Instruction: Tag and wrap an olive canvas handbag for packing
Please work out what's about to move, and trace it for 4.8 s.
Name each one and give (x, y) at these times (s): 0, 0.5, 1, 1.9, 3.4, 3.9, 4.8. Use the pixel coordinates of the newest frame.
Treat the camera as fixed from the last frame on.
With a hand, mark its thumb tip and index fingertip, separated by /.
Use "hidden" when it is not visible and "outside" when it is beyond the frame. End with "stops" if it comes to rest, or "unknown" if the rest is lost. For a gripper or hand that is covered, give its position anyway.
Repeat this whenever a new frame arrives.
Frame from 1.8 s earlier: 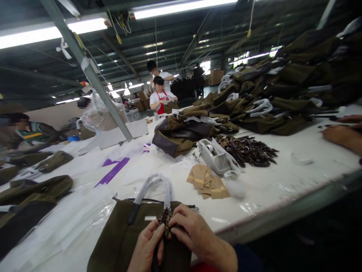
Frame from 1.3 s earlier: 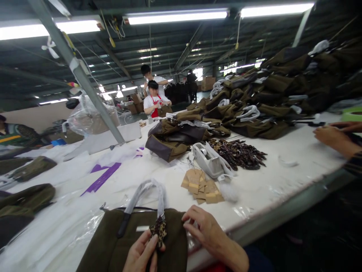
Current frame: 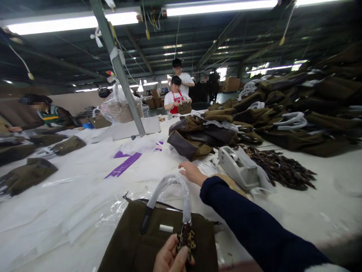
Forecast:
olive canvas handbag: (161, 243) hidden hidden (161, 265) (161, 264) (163, 263) (162, 269)
leopard-print bag charm with dark strap: (186, 242) hidden hidden (185, 244) (186, 245) (183, 243) (181, 250)
white tissue wrapping sheet: hidden (165, 169) (181, 172) outside outside outside outside
right hand: (181, 172)/(179, 169) (171, 162)/(170, 164) (205, 161)/(204, 164) (204, 235)/(199, 219) (187, 197)/(189, 200) (178, 213)/(177, 210) (180, 217)/(175, 215)

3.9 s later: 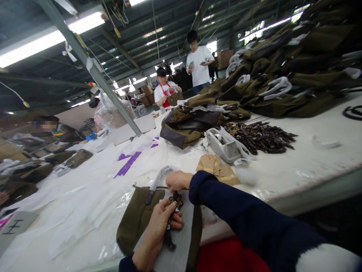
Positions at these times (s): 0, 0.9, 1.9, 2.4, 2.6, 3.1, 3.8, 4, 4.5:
olive canvas handbag: (160, 227) (159, 229) (159, 236) (159, 234) stops
white tissue wrapping sheet: (175, 234) (169, 237) (158, 245) (152, 227) (150, 222) (152, 224) (149, 224) stops
left hand: (179, 200)/(177, 207) (176, 204)/(172, 208) (171, 216)/(175, 213) (161, 224)/(167, 220) (163, 226)/(166, 211) (169, 213)/(167, 221) (167, 212)/(171, 201) (169, 216)/(175, 207) (168, 211)/(173, 208)
right hand: (172, 192)/(171, 191) (171, 194)/(168, 194) (184, 218)/(180, 221) (169, 211)/(171, 210) (169, 209)/(172, 208) (176, 214)/(174, 207) (176, 203)/(179, 201) (176, 204)/(178, 200) (178, 208)/(176, 206)

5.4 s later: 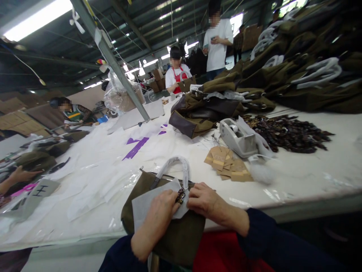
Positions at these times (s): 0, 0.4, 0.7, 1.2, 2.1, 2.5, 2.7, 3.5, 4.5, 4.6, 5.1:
white tissue wrapping sheet: (157, 206) (157, 205) (159, 207) (161, 210) (159, 212) (159, 213) (160, 211) (154, 210) (154, 212) (155, 211) (158, 211)
left hand: (177, 202)/(179, 202) (176, 201)/(179, 200) (176, 205)/(181, 197) (173, 207)/(180, 195) (173, 207)/(180, 197) (165, 201)/(170, 197) (161, 201)/(165, 192) (174, 206)/(180, 196) (171, 198)/(175, 189) (173, 195)/(178, 194) (175, 196)/(178, 196)
right hand: (189, 206)/(191, 208) (189, 205)/(192, 207) (191, 203)/(194, 204) (179, 187)/(182, 185) (189, 214)/(185, 206) (175, 194)/(177, 194) (177, 193)/(176, 192) (174, 189)/(170, 187) (179, 195)/(179, 197) (178, 194)/(177, 196) (184, 205)/(181, 201)

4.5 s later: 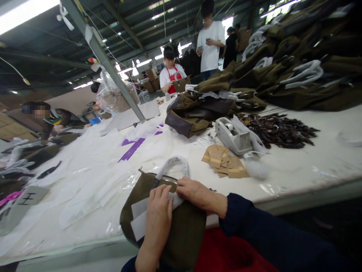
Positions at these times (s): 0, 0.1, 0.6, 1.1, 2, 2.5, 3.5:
olive canvas handbag: (163, 218) (164, 217) (163, 216) (164, 215) (163, 216) (163, 217) (165, 202)
white tissue wrapping sheet: (154, 213) (155, 212) (158, 211) (157, 211) (157, 213) (157, 214) (173, 203)
left hand: (170, 198)/(174, 189) (173, 195)/(177, 193) (174, 196)/(177, 195) (173, 194)/(175, 191) (176, 199)/(180, 195) (178, 200)/(181, 195) (180, 206)/(182, 200)
right hand: (178, 195)/(178, 197) (178, 194)/(176, 195) (184, 205)/(180, 201) (179, 212)/(177, 196) (188, 210)/(181, 194) (184, 192)/(184, 194) (234, 159)/(230, 158)

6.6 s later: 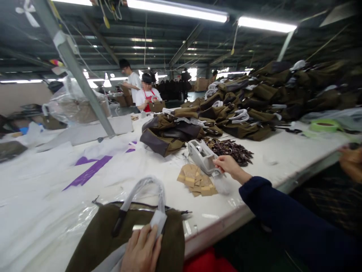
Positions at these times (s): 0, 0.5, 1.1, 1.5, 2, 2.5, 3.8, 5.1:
olive canvas handbag: (130, 242) (128, 262) (124, 267) (123, 270) outside outside (129, 271) (130, 271)
white tissue wrapping sheet: (136, 243) (123, 260) (118, 268) (119, 268) (116, 271) outside outside outside
piece of clear tape: (214, 161) (191, 183) (154, 223) (155, 223) (150, 223) (142, 235) hidden hidden
left hand: (151, 242)/(158, 233) (154, 239)/(157, 230) (151, 242)/(157, 233) (151, 243)/(157, 236) (150, 244)/(157, 236) (133, 245)/(139, 235) outside outside
right hand: (211, 162)/(215, 166) (194, 179)/(200, 182) (156, 223)/(159, 228) (155, 228)/(166, 228) (160, 226)/(151, 224) (149, 238)/(142, 233) (140, 265)/(141, 264) (148, 265)/(146, 262)

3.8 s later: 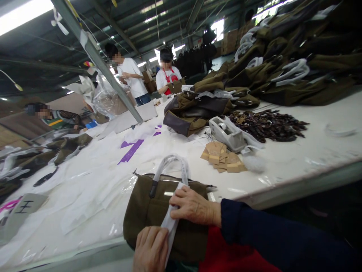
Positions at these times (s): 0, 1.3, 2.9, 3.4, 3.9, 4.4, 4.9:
olive canvas handbag: (166, 218) (168, 218) hidden hidden (164, 208) (161, 218) (161, 217)
white tissue wrapping sheet: (171, 221) (173, 223) hidden hidden (180, 208) (177, 216) (177, 217)
piece of clear tape: hidden hidden hidden hidden (239, 140) (243, 149) (180, 217)
left hand: (162, 238)/(168, 233) (170, 228)/(163, 231) unknown
right hand: (174, 215)/(174, 215) (180, 217)/(178, 215) (238, 130)/(237, 132) (234, 131)/(236, 133) (239, 141)/(245, 146) (240, 147)/(251, 148) (179, 221)/(189, 220)

